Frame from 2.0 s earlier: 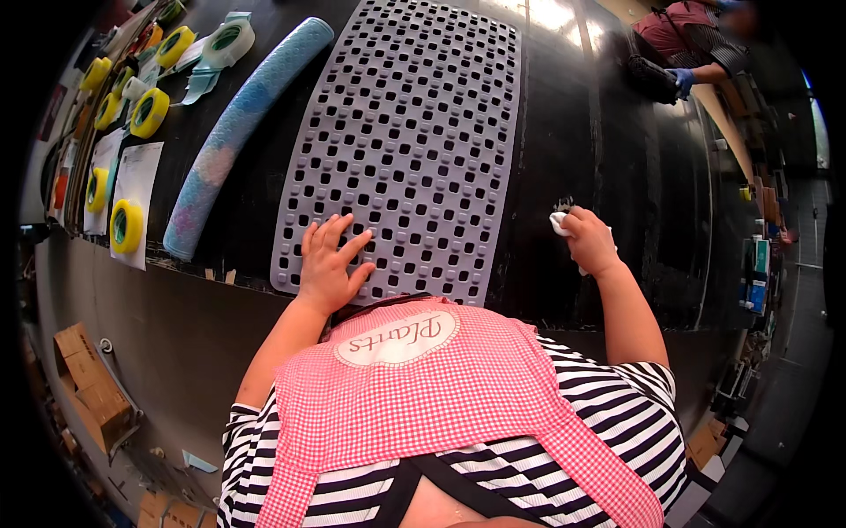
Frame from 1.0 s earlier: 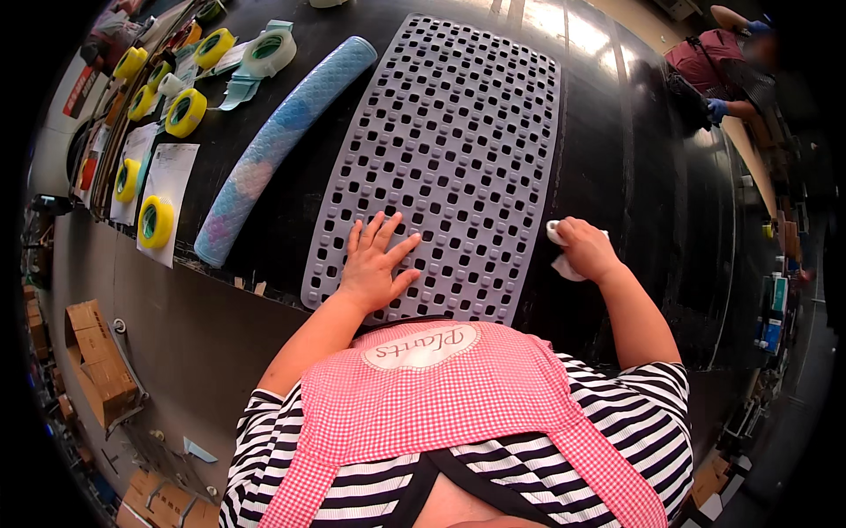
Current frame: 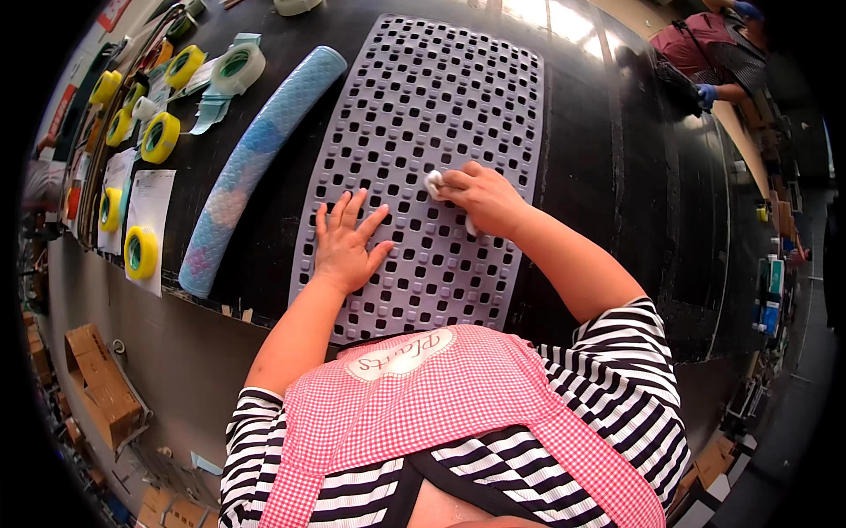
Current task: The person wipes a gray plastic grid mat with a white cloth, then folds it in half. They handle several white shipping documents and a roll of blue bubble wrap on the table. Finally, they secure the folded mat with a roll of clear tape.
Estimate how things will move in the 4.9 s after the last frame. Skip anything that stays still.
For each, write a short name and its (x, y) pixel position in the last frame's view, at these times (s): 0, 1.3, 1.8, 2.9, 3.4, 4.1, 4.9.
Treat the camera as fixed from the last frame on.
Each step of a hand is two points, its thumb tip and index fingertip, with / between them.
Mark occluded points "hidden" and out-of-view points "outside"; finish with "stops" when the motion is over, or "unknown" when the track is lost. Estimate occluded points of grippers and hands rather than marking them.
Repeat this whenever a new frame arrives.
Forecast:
white cloth: (443, 190) (550, 193) (374, 107) (463, 135) (416, 105) (544, 117) (487, 105)
left hand: (389, 245)/(386, 210) (384, 209)/(382, 178) (377, 184)/(374, 153) (373, 183)/(370, 152) (388, 159)/(385, 128) (387, 153)/(384, 127) (391, 136)/(388, 106)
right hand: (463, 207)/(440, 194) (563, 201)/(541, 195) (342, 115)/(337, 114) (478, 153)/(458, 145) (421, 107)/(413, 105) (551, 126)/(541, 120) (496, 112)/(483, 110)

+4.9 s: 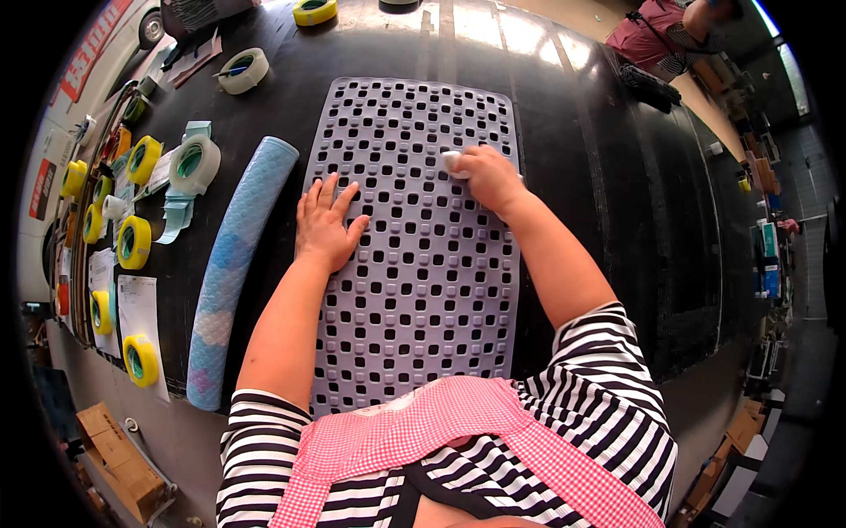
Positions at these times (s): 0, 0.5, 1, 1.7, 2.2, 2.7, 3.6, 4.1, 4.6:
white cloth: (456, 165) (380, 140) (521, 142) (450, 118) (359, 90) (505, 112) (343, 99) (502, 118) (490, 303)
right hand: (466, 171)/(453, 171) (339, 138)/(336, 138) (521, 138)/(514, 139) (459, 120)/(447, 122) (361, 94)/(357, 96) (510, 108)/(501, 108) (359, 106)/(345, 102) (503, 114)/(494, 108) (506, 315)/(489, 304)

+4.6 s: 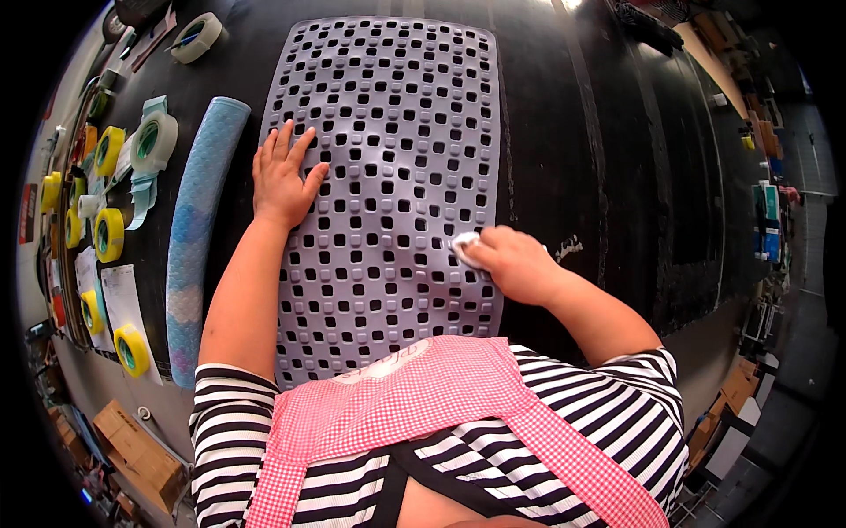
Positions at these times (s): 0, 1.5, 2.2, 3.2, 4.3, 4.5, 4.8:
white cloth: (469, 249) (446, 338) (326, 302) hidden hidden hidden (581, 251)
left hand: (319, 165)/(310, 131) (352, 361)/(347, 338) (301, 381)/(283, 349) (303, 370)/(295, 347) (297, 343)/(295, 334) (304, 341)/(301, 333) (301, 348)/(296, 337)
right hand: (488, 262)/(469, 251) (478, 363)/(438, 362) (317, 362)/(297, 316) (591, 233)/(601, 220) (514, 265)/(546, 248) (520, 271)/(551, 252) (514, 277)/(545, 253)

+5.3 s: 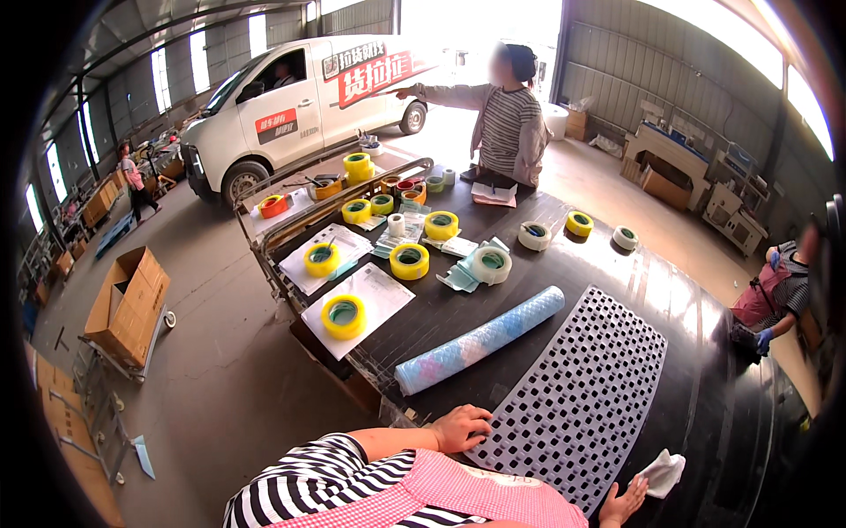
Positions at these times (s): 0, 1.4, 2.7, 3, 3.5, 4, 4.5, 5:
gray plastic grid mat: (584, 393) (584, 393) (584, 393) (584, 393) (584, 393) (584, 393) (584, 393) (608, 403)
left hand: (481, 439)/(487, 432) (484, 436)/(491, 428) (483, 437)/(488, 430) (481, 437)/(488, 430) (478, 435)/(485, 430) (469, 431)/(480, 428) (469, 434)/(467, 411) (598, 489)/(614, 473)
right hand: (614, 485)/(638, 479) (618, 480)/(638, 478) (618, 480)/(639, 474) (615, 484)/(636, 478) (613, 488)/(639, 475) (609, 486)/(636, 475) (603, 498)/(625, 479) (629, 385)/(633, 379)

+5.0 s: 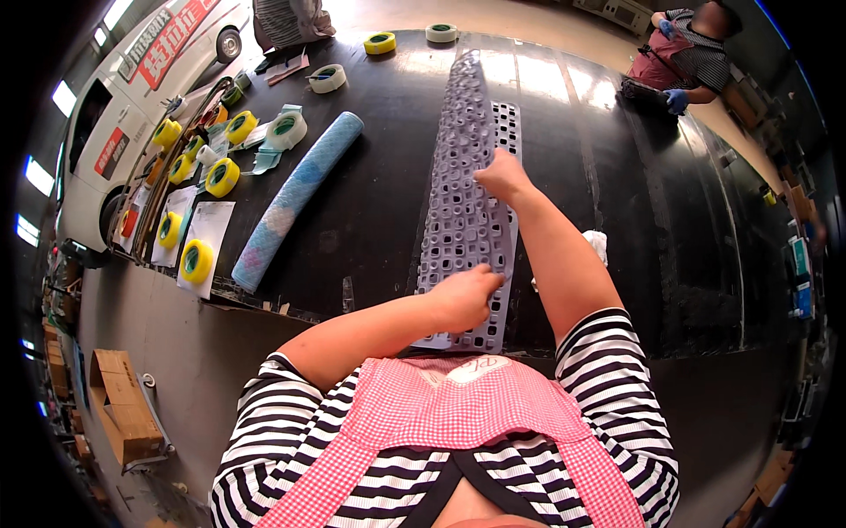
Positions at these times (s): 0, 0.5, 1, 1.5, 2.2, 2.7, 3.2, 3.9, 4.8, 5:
gray plastic grid mat: (468, 198) (555, 243) (547, 246) (549, 248) (553, 247) (553, 248) (538, 231) (407, 198) (463, 208) (465, 213)
left hand: (480, 305)/(500, 278) (443, 331)/(448, 314) (476, 327)/(469, 311) (481, 325)/(458, 302) (478, 335)/(458, 297) (428, 265)/(429, 255) (479, 302)/(491, 290) (311, 245)/(323, 238) (370, 289)/(367, 257) (376, 293)/(367, 260)
right hand: (476, 169)/(483, 161) (625, 265)/(632, 255) (609, 338)/(618, 329) (611, 331)/(611, 317) (639, 312)/(626, 289) (632, 316)/(614, 298) (589, 190)/(572, 157) (471, 275)/(485, 263) (537, 309)/(550, 286) (543, 308)/(556, 288)

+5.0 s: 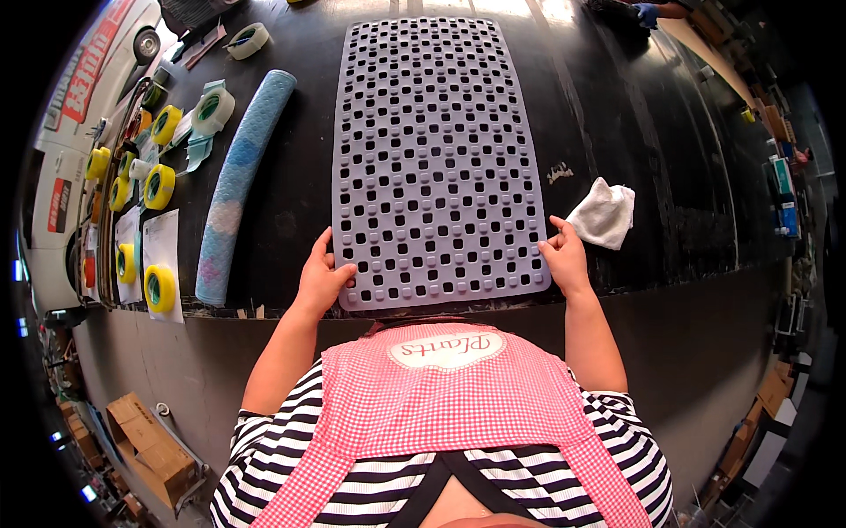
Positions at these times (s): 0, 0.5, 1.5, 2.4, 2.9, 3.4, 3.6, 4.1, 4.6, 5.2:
gray plastic grid mat: (434, 150) (435, 162) (435, 119) stops
left hand: (353, 266)/(334, 230) (342, 281)/(323, 251) (348, 297)/(329, 275) (391, 258)/(369, 210) (388, 259)/(366, 217) (390, 261)/(370, 222) (390, 258)/(370, 219) (398, 248)/(373, 215) (401, 248)/(374, 215) unknown
right hand: (539, 244)/(549, 220) (544, 254)/(549, 242) (489, 245)/(495, 198) (477, 246)/(496, 196) (486, 240)/(509, 199) stops

